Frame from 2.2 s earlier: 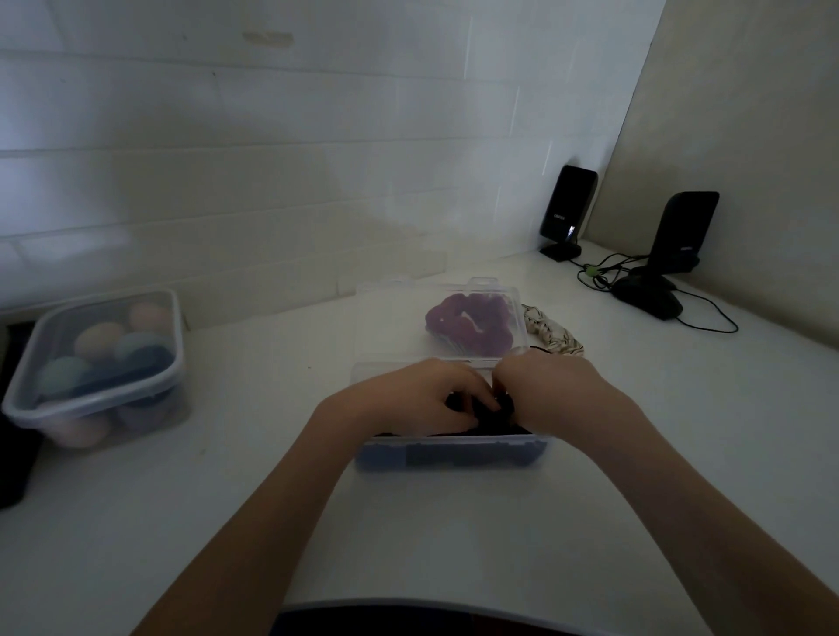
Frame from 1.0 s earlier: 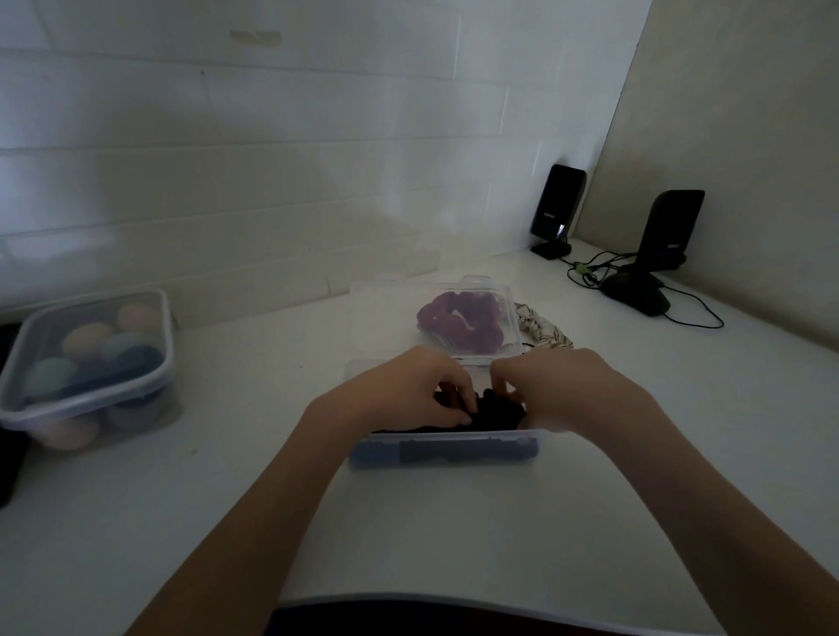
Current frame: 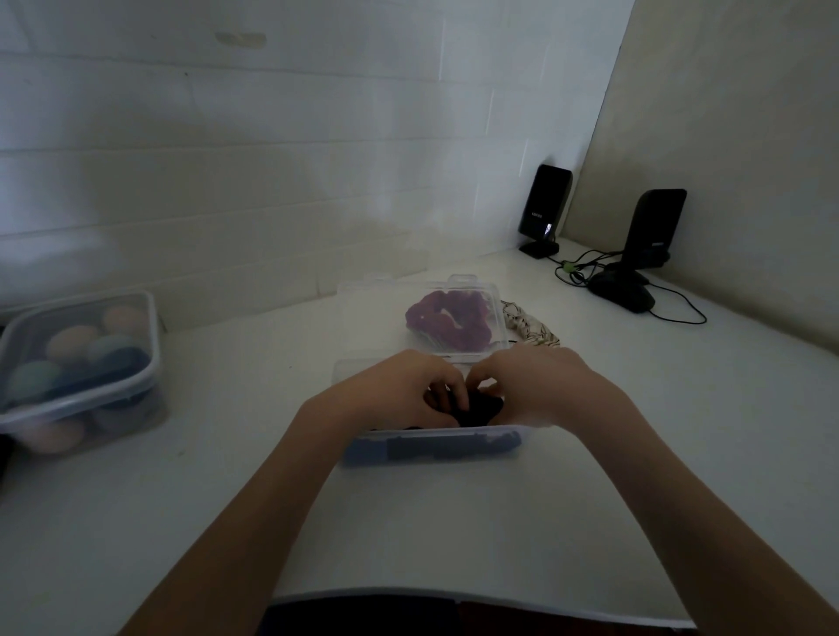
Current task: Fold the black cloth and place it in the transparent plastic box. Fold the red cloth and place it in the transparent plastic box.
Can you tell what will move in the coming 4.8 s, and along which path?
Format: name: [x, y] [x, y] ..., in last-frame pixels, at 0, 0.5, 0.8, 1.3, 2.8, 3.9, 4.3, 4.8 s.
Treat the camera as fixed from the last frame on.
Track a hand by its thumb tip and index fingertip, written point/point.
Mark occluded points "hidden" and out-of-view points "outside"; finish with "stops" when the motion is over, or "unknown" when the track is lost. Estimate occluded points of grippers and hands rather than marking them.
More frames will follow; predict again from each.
red cloth scrunchie: [450, 319] [450, 319] [450, 319] [471, 308] [445, 360] [423, 306] [417, 327] [391, 355]
left hand: [456, 423]/[466, 409] [407, 354]/[421, 353] [396, 349]/[407, 347] [390, 349]/[402, 349] [409, 358]/[412, 315] [423, 334]/[409, 271] [416, 356]/[428, 291] [382, 368]/[400, 321]
right hand: [468, 421]/[459, 391] [484, 350]/[475, 353] [503, 324]/[490, 308] [504, 314]/[495, 315] [439, 325]/[433, 321] [430, 323]/[429, 312] [433, 321]/[437, 289] [419, 344]/[414, 334]

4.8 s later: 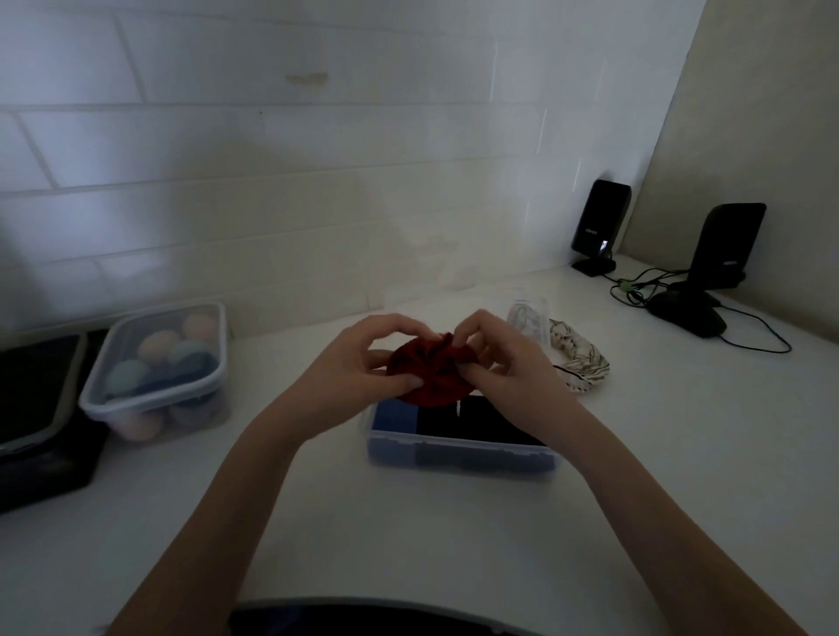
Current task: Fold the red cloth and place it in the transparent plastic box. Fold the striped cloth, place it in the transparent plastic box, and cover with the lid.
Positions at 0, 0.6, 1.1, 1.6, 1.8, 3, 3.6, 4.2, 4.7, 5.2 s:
red cloth scrunchie: [431, 371] [420, 412] [416, 415] [424, 421] [426, 420] [418, 430] [420, 440] stops
striped cloth: [561, 346] [561, 346] [561, 346] [561, 346] [561, 346] [561, 346] [527, 349] [521, 364] [479, 351] [453, 346]
left hand: [422, 384]/[441, 339] [404, 417]/[434, 380] [411, 442]/[417, 395] [417, 434]/[411, 404] [421, 432]/[411, 403] [395, 417]/[419, 392] [390, 375]/[416, 351] [449, 369]/[444, 322] [419, 275]/[423, 295] [430, 290]/[412, 221]
right hand: [459, 362]/[455, 352] [425, 428]/[421, 398] [426, 449]/[421, 408] [424, 444]/[426, 404] [426, 440]/[424, 407] [565, 311]/[562, 305] [546, 367]/[554, 382] [522, 300]/[509, 305] [514, 275]/[520, 311] [485, 314]/[475, 318]

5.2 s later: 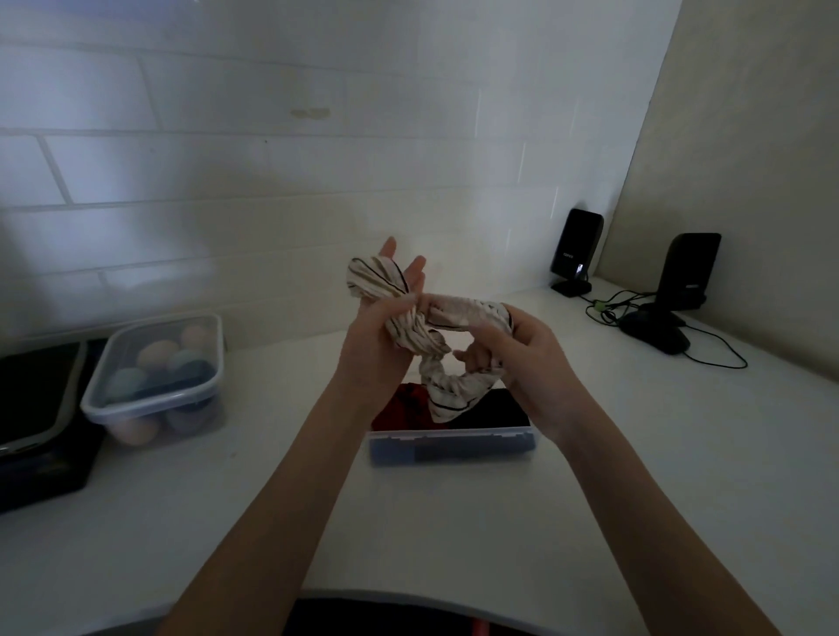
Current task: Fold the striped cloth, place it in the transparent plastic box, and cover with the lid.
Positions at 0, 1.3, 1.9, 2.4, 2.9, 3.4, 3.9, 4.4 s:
striped cloth: [437, 341] [459, 361] [454, 368] [454, 353] [462, 366] [468, 393] [477, 406] [475, 415]
left hand: [418, 303]/[402, 241] [473, 387]/[465, 313] [465, 359]/[462, 325] [425, 328]/[429, 294] [433, 343]/[444, 334] [451, 407]/[460, 367] [460, 413]/[454, 385] [449, 413]/[442, 399]
right hand: [467, 324]/[457, 328] [474, 311]/[457, 316] [471, 323]/[465, 306] [478, 327]/[480, 317] [497, 349]/[469, 336] [479, 403]/[468, 360] [498, 426]/[505, 395] [507, 438]/[501, 371]

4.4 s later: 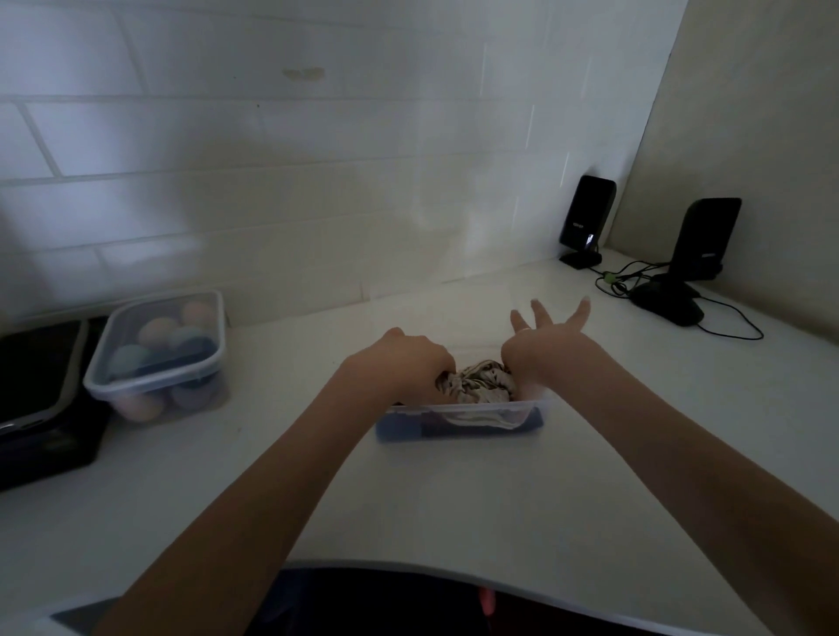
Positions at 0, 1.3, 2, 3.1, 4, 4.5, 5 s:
striped cloth: [481, 389] [487, 392] [475, 396] [454, 402] stops
left hand: [455, 387]/[447, 373] [458, 395]/[467, 359] [462, 398]/[469, 360] [423, 367]/[427, 350] [379, 341]/[386, 347] [388, 362]/[393, 349] [434, 408]/[416, 363]
right hand: [514, 412]/[508, 345] [490, 409]/[499, 391] [484, 400]/[498, 377] [498, 353]/[501, 335] [526, 338]/[514, 353] [515, 359]/[497, 352] [471, 402]/[464, 356]

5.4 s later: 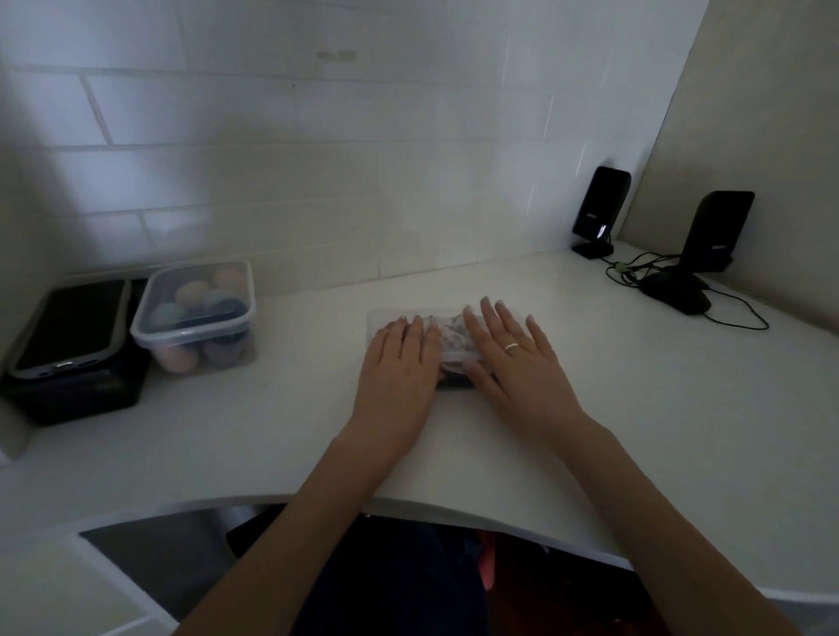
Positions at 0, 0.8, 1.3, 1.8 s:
transparent plastic box with hinged lid: [450, 350] [341, 298] [326, 287] [328, 283]
left hand: [422, 375]/[414, 336] [328, 334]/[313, 303] [326, 298]/[311, 285] [319, 285]/[315, 255]
right hand: [466, 359]/[466, 309] [352, 294]/[350, 277] [342, 281]/[339, 263] [360, 272]/[358, 254]

